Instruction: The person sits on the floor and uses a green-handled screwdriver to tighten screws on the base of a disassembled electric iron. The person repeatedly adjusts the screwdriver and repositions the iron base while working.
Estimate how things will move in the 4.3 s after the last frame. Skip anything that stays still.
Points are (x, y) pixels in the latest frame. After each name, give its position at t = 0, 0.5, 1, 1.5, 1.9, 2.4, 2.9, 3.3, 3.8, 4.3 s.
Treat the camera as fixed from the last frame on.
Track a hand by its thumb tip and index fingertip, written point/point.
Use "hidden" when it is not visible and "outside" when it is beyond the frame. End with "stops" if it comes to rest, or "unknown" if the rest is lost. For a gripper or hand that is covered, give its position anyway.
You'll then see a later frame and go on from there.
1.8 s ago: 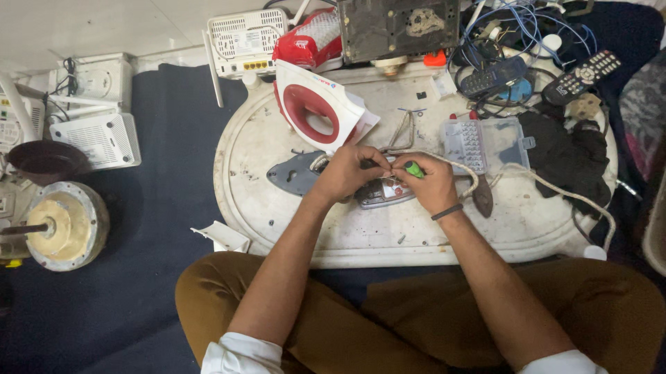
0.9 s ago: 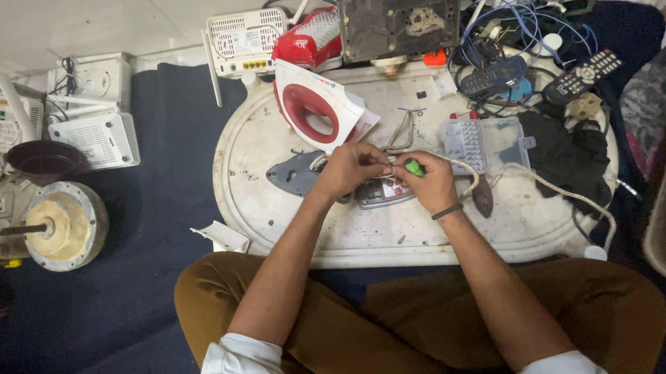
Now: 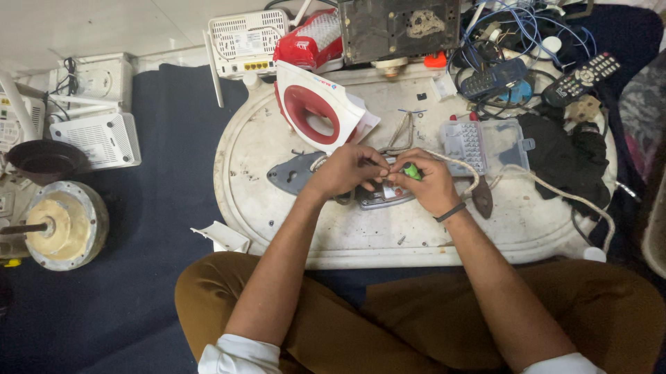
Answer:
green-handled screwdriver: (411, 171) (415, 168) (418, 166) (441, 167) (443, 167) (443, 166) (437, 169) (437, 169) (431, 169) (426, 168)
right hand: (391, 178)/(394, 171) (395, 177)/(397, 171) (394, 176)/(398, 169) (446, 152)/(421, 163) (422, 155)/(413, 158) (422, 155)/(412, 159) (413, 162)/(409, 163) (415, 159)/(408, 163) (405, 162)/(399, 165) (403, 162)/(396, 166)

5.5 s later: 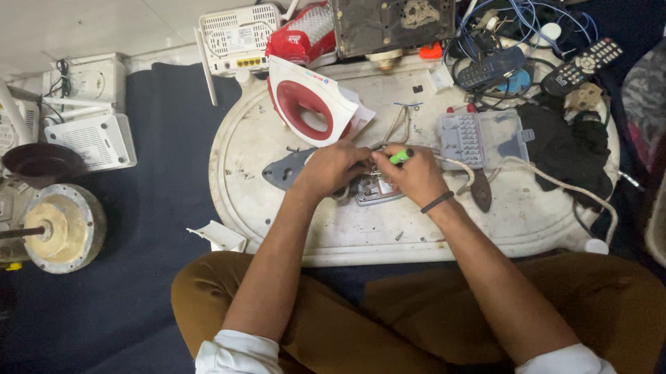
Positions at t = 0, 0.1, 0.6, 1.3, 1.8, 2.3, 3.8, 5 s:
green-handled screwdriver: (399, 157) (395, 156) (385, 149) (386, 148) (383, 151) (382, 150) (381, 158) (372, 160)
left hand: (364, 173)/(368, 158) (363, 174)/(369, 158) (365, 175)/(362, 163) (361, 176)/(361, 164) (362, 179)/(363, 165) (375, 166)/(378, 141) (372, 165)/(377, 149) (370, 163)/(367, 149)
right hand: (375, 157)/(380, 162) (371, 155)/(377, 158) (364, 149)/(377, 159) (365, 151)/(374, 162) (362, 153)/(374, 161) (373, 162)/(384, 156) (364, 163)/(371, 148) (367, 171)/(372, 144)

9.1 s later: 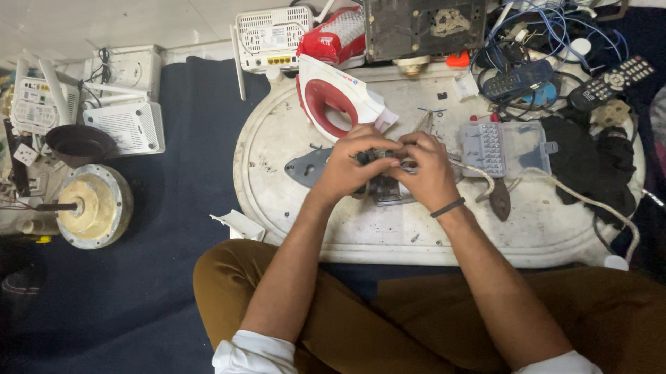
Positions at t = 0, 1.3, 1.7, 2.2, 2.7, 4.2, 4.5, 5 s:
green-handled screwdriver: (390, 155) (387, 157) (386, 159) (387, 161) (389, 158) (439, 144) (441, 144) (449, 143)
grey metal iron base: (367, 176) (367, 176) (367, 176) (367, 176) (367, 176) (369, 150) (367, 153) (367, 157)
left hand: (395, 165)/(397, 147) (401, 167)/(396, 146) (397, 169)/(399, 151) (397, 171)/(399, 153) (396, 169)/(395, 152) (388, 160)/(382, 143) (384, 161)/(380, 150) (390, 171)/(386, 160)
right hand: (388, 170)/(396, 154) (390, 176)/(392, 163) (387, 173)/(398, 167) (390, 177)/(393, 165) (390, 173)/(392, 161) (427, 150)/(424, 143) (428, 150)/(423, 144) (436, 150)/(432, 149)

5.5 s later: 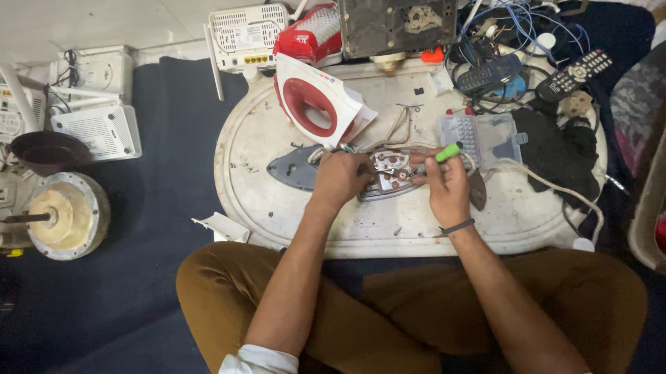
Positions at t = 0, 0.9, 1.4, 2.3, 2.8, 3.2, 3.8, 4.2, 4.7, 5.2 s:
green-handled screwdriver: (442, 156) (400, 183) (407, 177) (399, 184) (406, 178) (419, 170) stops
white braided power cord: (472, 163) (472, 163) (465, 175) stops
left hand: (370, 178)/(369, 173) (382, 184)/(380, 174) (343, 164)/(341, 143) (356, 157)/(355, 148) (362, 160)/(362, 156) (373, 168)/(381, 166) (378, 168)/(384, 167) (346, 140)/(347, 126) (350, 143)/(351, 133) (366, 159)/(371, 148)
right hand: (429, 160)/(427, 154) (391, 193)/(398, 178) (396, 185)/(407, 170) (389, 192)/(394, 177) (394, 185)/(401, 169) (404, 176)/(404, 174) (402, 180)/(407, 172) (404, 178)/(409, 177) (406, 173)/(411, 172) (407, 176)/(413, 173)

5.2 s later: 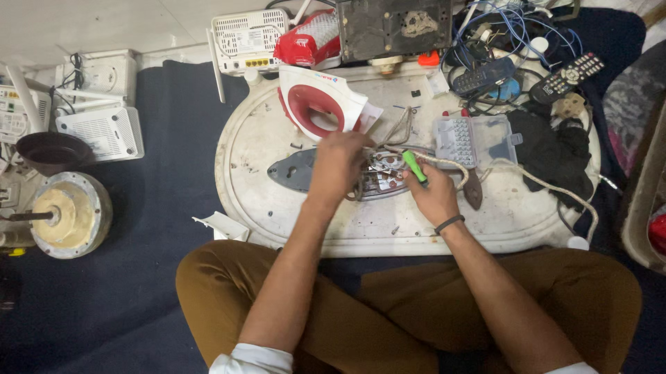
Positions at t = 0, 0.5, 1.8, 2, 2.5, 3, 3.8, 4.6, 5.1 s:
green-handled screwdriver: (415, 168) (415, 168) (415, 168) (415, 168) (414, 186) (410, 221) (413, 208) (417, 177) (413, 175)
left hand: (366, 157)/(372, 146) (389, 176)/(393, 172) (393, 181)/(398, 173) (392, 180)/(399, 168) (390, 180)/(394, 174) (389, 180)/(390, 173) (390, 179)/(391, 170) (392, 183)/(394, 176) (394, 184)/(395, 177)
right hand: (406, 174)/(412, 171) (407, 172)/(412, 162) (407, 178)/(413, 165) (407, 177)/(414, 164) (402, 202)/(408, 198) (415, 247)/(423, 235) (413, 232)/(422, 220) (402, 189)/(409, 179) (400, 182)/(411, 176)

